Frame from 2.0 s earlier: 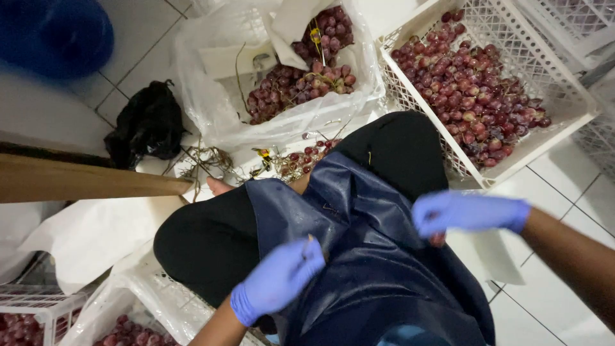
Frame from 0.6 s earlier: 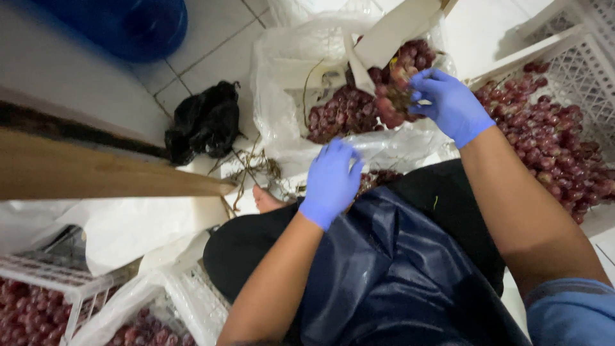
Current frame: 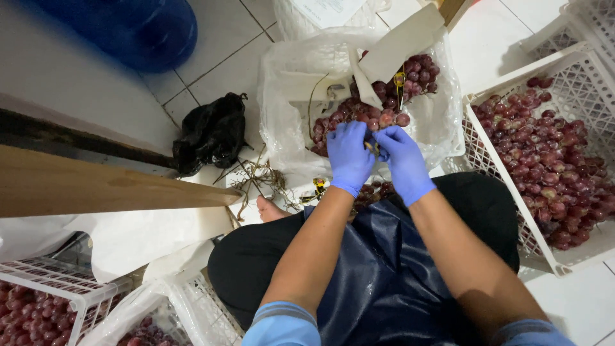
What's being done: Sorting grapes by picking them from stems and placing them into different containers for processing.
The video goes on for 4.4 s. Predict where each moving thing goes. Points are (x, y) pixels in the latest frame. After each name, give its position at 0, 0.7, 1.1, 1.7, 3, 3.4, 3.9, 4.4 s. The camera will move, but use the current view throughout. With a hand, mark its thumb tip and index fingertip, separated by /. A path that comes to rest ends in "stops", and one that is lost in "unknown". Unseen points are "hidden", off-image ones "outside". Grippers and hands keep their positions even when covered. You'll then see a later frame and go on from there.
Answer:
pale red grape bunch with long stem: (381, 123) (369, 130) stops
small sprig of pink grapes: hidden (394, 170) (392, 209) (413, 247) (439, 304) (438, 282) (399, 277) (388, 303)
left hand: (371, 145)/(366, 138) (380, 160)/(391, 137) (394, 209)/(389, 200) (422, 252)/(414, 247) (444, 303)/(432, 304) (437, 265)/(447, 270) (411, 273)/(407, 270) (397, 298)/(400, 304)
right hand: (374, 134)/(378, 137) (412, 173)/(411, 170) (390, 221)/(394, 195) (422, 241)/(424, 244) (441, 306)/(439, 305) (570, 232)/(589, 222) (413, 284)/(406, 249) (405, 279)/(405, 282)

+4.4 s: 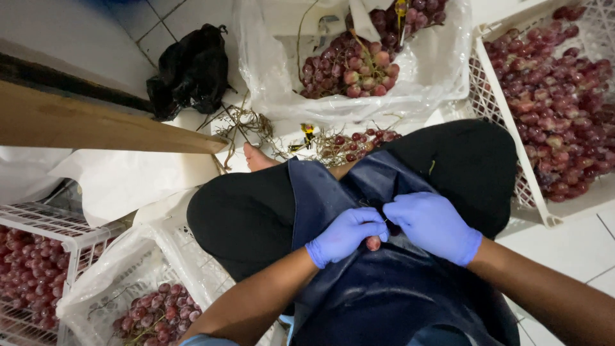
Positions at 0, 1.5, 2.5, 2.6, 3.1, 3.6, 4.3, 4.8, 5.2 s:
pale red grape bunch with long stem: (370, 70) (377, 43) (425, 19) stops
small sprig of pale grapes: hidden hidden (377, 85) (379, 87) (392, 104) (391, 120) (403, 115) (533, 95) hidden
left hand: (384, 235)/(386, 241) (374, 71)/(370, 71) (386, 68)/(376, 67) (384, 61)/(381, 61) (397, 97)/(396, 96) (397, 111)/(397, 114) (403, 92)/(406, 97) (438, 49)/(439, 37) (409, 58)/(404, 63)
right hand: (392, 217)/(392, 220) (379, 71)/(383, 65) (386, 72)/(388, 62) (391, 73)/(393, 66) (404, 95)/(406, 90) (412, 109)/(412, 108) (412, 128)/(410, 115) (564, 80)/(555, 79) (478, 55)/(476, 45)

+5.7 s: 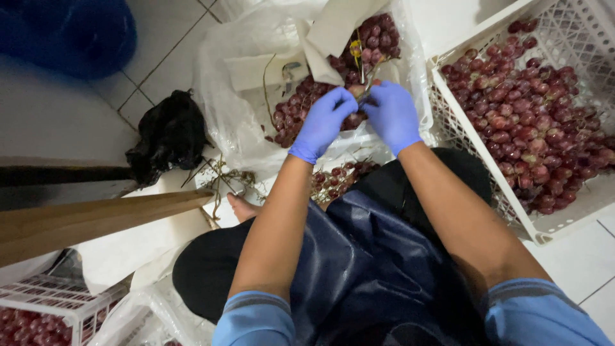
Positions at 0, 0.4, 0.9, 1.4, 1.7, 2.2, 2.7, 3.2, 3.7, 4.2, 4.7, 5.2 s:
pale red grape bunch with long stem: (363, 94) (374, 104) stops
dark red grape: (353, 119) (343, 148) (336, 203) (332, 200) (404, 176) hidden hidden hidden hidden hidden hidden hidden
small sprig of red grapes: hidden hidden hidden hidden hidden hidden (330, 110) (333, 127) (342, 152) (344, 208) (348, 219) (327, 250)
left hand: (353, 107)/(354, 108) (347, 128)/(350, 128) (337, 194)/(336, 196) (348, 203)/(348, 201) (348, 167)/(350, 164) (294, 141)/(294, 144) (285, 125)/(284, 125) (322, 129)/(324, 112) (344, 149)/(338, 143) (342, 200)/(337, 202) (352, 236)/(345, 241) (330, 226)/(324, 232)
right hand: (364, 110)/(370, 104) (383, 123)/(384, 88) (339, 193)/(339, 194) (355, 188)/(335, 170) (414, 157)/(393, 163) (369, 118)/(363, 111) (328, 95)/(332, 96) (351, 94)/(350, 98) (334, 131)/(332, 130) (344, 215)/(344, 198) (355, 240)/(357, 242) (450, 186)/(451, 182)

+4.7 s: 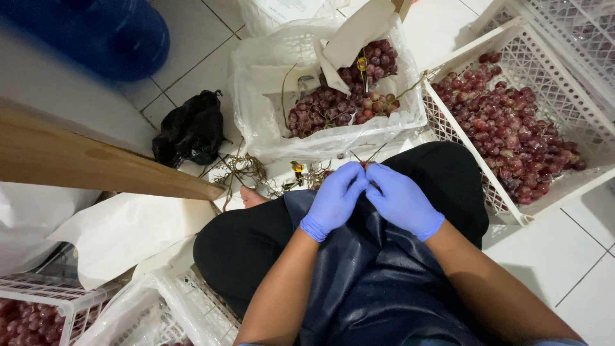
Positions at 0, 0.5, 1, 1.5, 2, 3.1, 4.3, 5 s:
small sprig of red grapes: (364, 169) (348, 191) (348, 184) (348, 177) (354, 185) (342, 178) (349, 176) (344, 174)
left hand: (368, 181)/(361, 187) (351, 169)/(345, 176) (335, 154)/(333, 161) (351, 164)/(356, 172) (360, 188)/(360, 188) (339, 156)/(348, 155) (346, 157)/(357, 167) (355, 176)/(354, 177)
right hand: (369, 188)/(371, 190) (443, 149)/(443, 147) (343, 186)/(348, 178) (369, 146)/(374, 152) (367, 178)/(369, 177) (377, 154)/(363, 152) (458, 118)/(454, 120) (361, 175)/(349, 159)

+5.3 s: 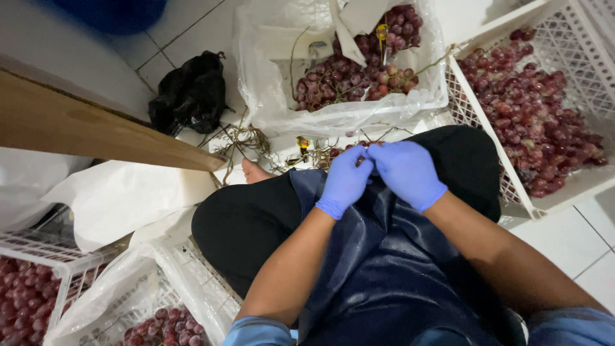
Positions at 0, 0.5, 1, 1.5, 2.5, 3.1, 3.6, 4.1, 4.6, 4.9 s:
small sprig of dark red grapes: hidden hidden hidden hidden hidden (344, 89) (341, 115) (357, 137) (362, 151) (360, 136)
left hand: (370, 164)/(371, 163) (427, 152)/(427, 117) (321, 99)/(314, 109) (326, 78)/(327, 85) (316, 89)/(312, 94) (343, 80)/(344, 72) (347, 107)/(352, 106) (360, 126)/(361, 132) (371, 142)/(370, 144) (367, 112)/(370, 123)
right hand: (376, 158)/(372, 157) (406, 114)/(389, 107) (495, 70)/(499, 52) (336, 80)/(334, 76) (329, 63)/(329, 64) (348, 68)/(350, 68) (354, 103)/(341, 92) (363, 117)/(361, 122) (380, 137)/(371, 131) (392, 129)/(384, 122)

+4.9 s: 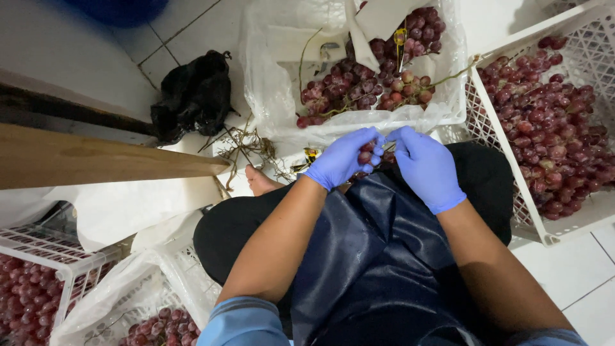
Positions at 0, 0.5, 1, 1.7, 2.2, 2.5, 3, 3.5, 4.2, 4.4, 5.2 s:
small sprig of dark red grapes: (367, 153) (361, 133) (371, 130) hidden hidden hidden hidden hidden hidden hidden hidden
small cluster of red grapes: (309, 121) (309, 121) (309, 121) (309, 121) (300, 111) (302, 112) (317, 110) (347, 106) (363, 106) (356, 119) (376, 127)
left hand: (376, 128)/(379, 139) (357, 105)/(377, 112) (359, 107)/(388, 109) (354, 117)/(359, 100) (289, 102)/(292, 94) (301, 106)/(300, 107) (316, 97)/(312, 101) (332, 104)/(336, 107) (338, 107)/(342, 99) (335, 98)/(335, 91) (350, 121)/(351, 108)
right hand: (402, 148)/(394, 140) (379, 147)/(378, 136) (380, 144)/(373, 123) (510, 117)/(531, 90) (409, 221)/(412, 216) (372, 290)/(382, 291) (332, 109)/(328, 101) (344, 89)/(343, 92) (351, 98)/(354, 101) (349, 114)/(350, 117) (388, 113)/(384, 120)

